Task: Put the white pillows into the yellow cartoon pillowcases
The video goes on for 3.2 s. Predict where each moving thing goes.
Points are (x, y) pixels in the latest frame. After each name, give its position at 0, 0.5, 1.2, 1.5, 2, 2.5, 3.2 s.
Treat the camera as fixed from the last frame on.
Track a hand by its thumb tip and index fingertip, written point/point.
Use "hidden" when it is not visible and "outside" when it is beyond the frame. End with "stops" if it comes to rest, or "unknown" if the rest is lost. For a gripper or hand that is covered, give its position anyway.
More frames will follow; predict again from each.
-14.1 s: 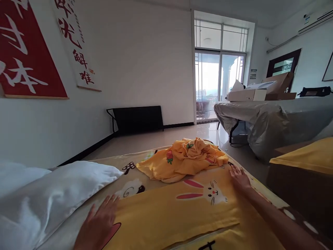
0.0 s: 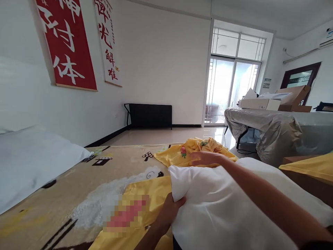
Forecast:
white pillow: (239, 205) (245, 204) (261, 216) (258, 210) (250, 201) (248, 200) (240, 192)
yellow rabbit-print pillowcase: (143, 212) (143, 212) (143, 212) (143, 212) (143, 212) (143, 212) (154, 200)
left hand: (187, 197)/(186, 193) (188, 210)/(189, 205) (172, 215)/(186, 209) (173, 216)/(185, 215) (192, 206)/(185, 179) (189, 195)/(184, 201) (185, 189)/(178, 199)

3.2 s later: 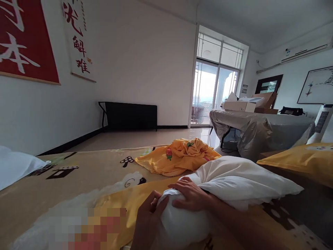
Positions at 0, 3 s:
white pillow: (226, 191) (230, 203)
yellow rabbit-print pillowcase: (130, 215) (134, 241)
left hand: (170, 196)/(161, 209) (157, 197)/(152, 198)
right hand: (173, 205)/(170, 188) (167, 212)/(169, 209)

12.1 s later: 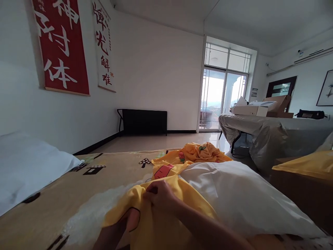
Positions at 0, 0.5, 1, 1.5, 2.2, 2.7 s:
yellow rabbit-print pillowcase: (164, 215) (165, 214) (166, 212) (170, 222) stops
right hand: (145, 196)/(144, 197) (148, 192)/(143, 193) (164, 174)/(162, 176) (134, 193)/(139, 199) (142, 186)/(146, 194) (146, 187)/(151, 189)

